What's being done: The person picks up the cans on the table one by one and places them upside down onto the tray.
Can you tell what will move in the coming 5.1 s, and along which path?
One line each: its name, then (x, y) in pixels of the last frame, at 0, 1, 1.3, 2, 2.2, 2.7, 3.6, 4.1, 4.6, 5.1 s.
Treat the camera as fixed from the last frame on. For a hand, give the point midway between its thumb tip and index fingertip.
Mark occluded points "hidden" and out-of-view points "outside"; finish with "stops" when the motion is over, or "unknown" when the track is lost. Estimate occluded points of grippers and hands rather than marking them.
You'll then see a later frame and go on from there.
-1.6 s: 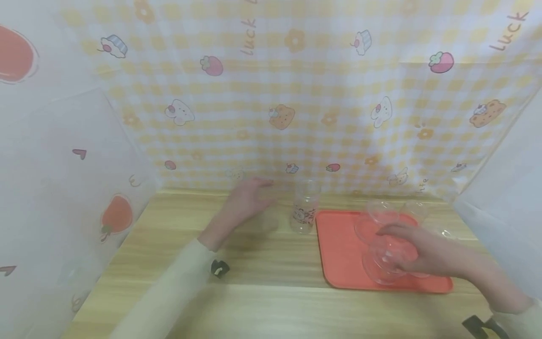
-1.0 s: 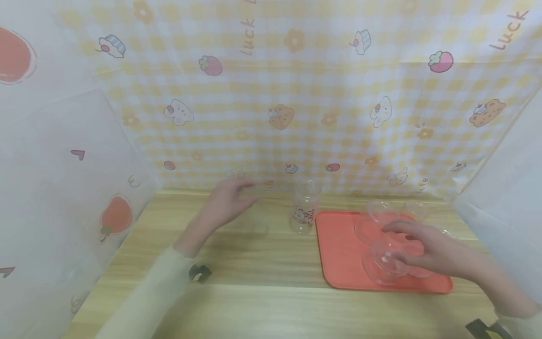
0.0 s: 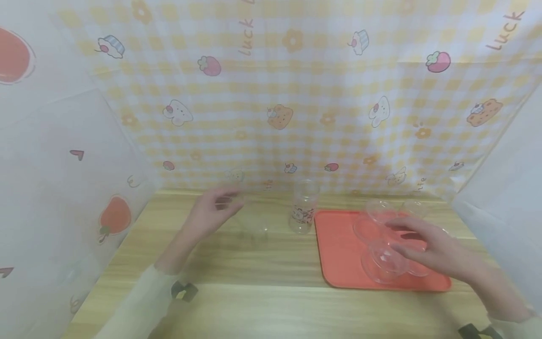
plain clear plastic can: (247, 218) (257, 233) (260, 232) (270, 230) (272, 230) (274, 227) (280, 224) (285, 225) (291, 225) (293, 224)
left hand: (238, 199) (242, 215) (244, 217) (252, 214) (254, 214) (254, 213) (261, 214) (265, 215) (269, 213) (271, 214)
right hand: (385, 239) (377, 235) (377, 231) (372, 226) (370, 226) (365, 225) (357, 225) (351, 223) (345, 223) (342, 224)

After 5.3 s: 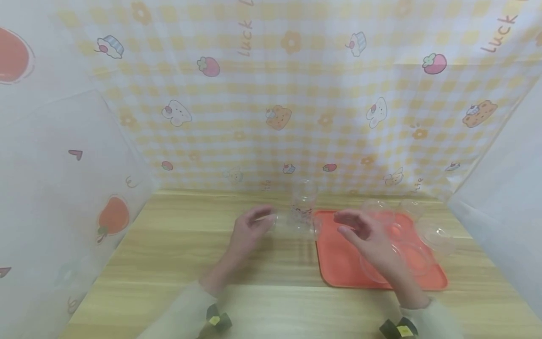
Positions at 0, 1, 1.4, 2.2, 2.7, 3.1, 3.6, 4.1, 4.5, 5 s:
plain clear plastic can: (293, 223) (300, 225) (303, 226) (307, 229) (312, 228) (318, 227) (327, 227) (331, 227) (333, 227) (337, 229)
left hand: (271, 214) (278, 218) (280, 220) (279, 221) (277, 219) (276, 218) (274, 216) (279, 207) (286, 199) (290, 195)
right hand: (336, 224) (326, 227) (321, 228) (322, 230) (326, 228) (332, 228) (339, 228) (343, 227) (345, 228) (351, 226)

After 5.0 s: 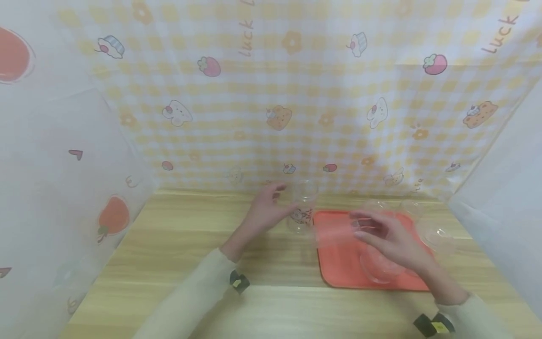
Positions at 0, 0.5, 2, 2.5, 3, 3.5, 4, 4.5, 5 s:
plain clear plastic can: (338, 230) (343, 228) (345, 227) (344, 224) (342, 219) (339, 215) stops
left hand: (291, 195) (303, 191) (313, 187) stops
right hand: (352, 226) (354, 223) (349, 219) (342, 212) (341, 208) (335, 207) (332, 206) (331, 206) (334, 202)

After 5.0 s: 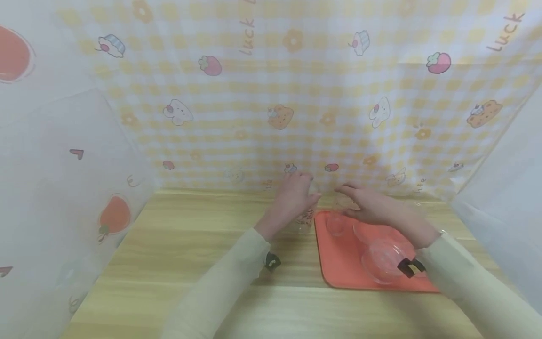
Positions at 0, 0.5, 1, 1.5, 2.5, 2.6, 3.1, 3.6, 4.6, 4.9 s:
clear plastic can with white patterned label: (304, 207) (303, 207) (303, 207) (297, 205) (260, 202) (258, 202) (251, 206) (248, 210) (249, 210) (252, 207)
left hand: (314, 188) (312, 187) (313, 187) (304, 184) (254, 177) (251, 178) (240, 183) (231, 190) stops
right hand: (335, 202) (347, 201) (349, 206) (354, 207) (386, 209) (390, 208) (399, 207) (394, 213) (380, 211) (375, 208)

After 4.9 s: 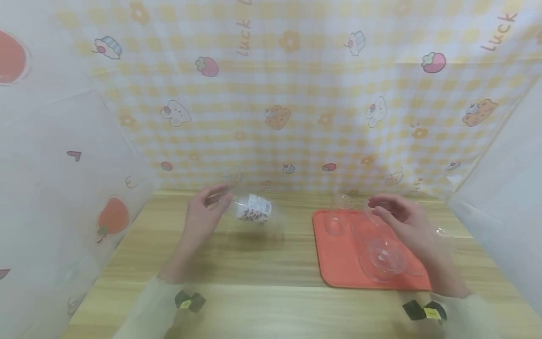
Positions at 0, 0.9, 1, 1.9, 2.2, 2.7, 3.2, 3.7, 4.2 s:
clear plastic can with white patterned label: (250, 207) (261, 203) (263, 202) (271, 201) (272, 201) (276, 195) (279, 191) (286, 192) (288, 192)
left hand: (226, 191) (235, 188) (236, 188) (243, 187) (243, 187) (244, 183) (249, 183) (254, 184) (255, 185)
right hand: (372, 207) (359, 204) (356, 204) (346, 204) (342, 202) (336, 196) (331, 190) (328, 188) (315, 192)

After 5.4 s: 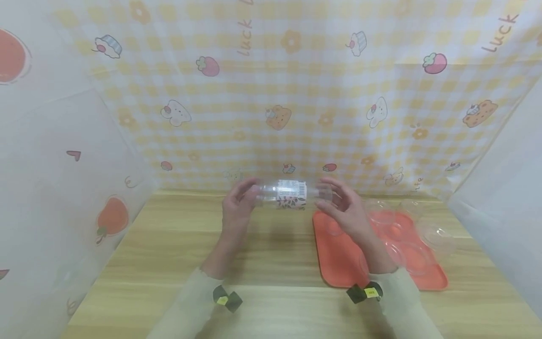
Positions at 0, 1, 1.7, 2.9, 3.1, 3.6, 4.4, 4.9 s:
clear plastic can with white patterned label: (290, 193) (308, 192) (316, 193) (330, 196) (333, 197) (339, 199) (348, 202) (353, 203)
left hand: (254, 184) (249, 186) (244, 189) (239, 190) (238, 190) (235, 192) (229, 194) (223, 196)
right hand: (318, 193) (334, 191) (342, 193) (356, 196) (359, 197) (366, 198) (374, 202) (378, 203)

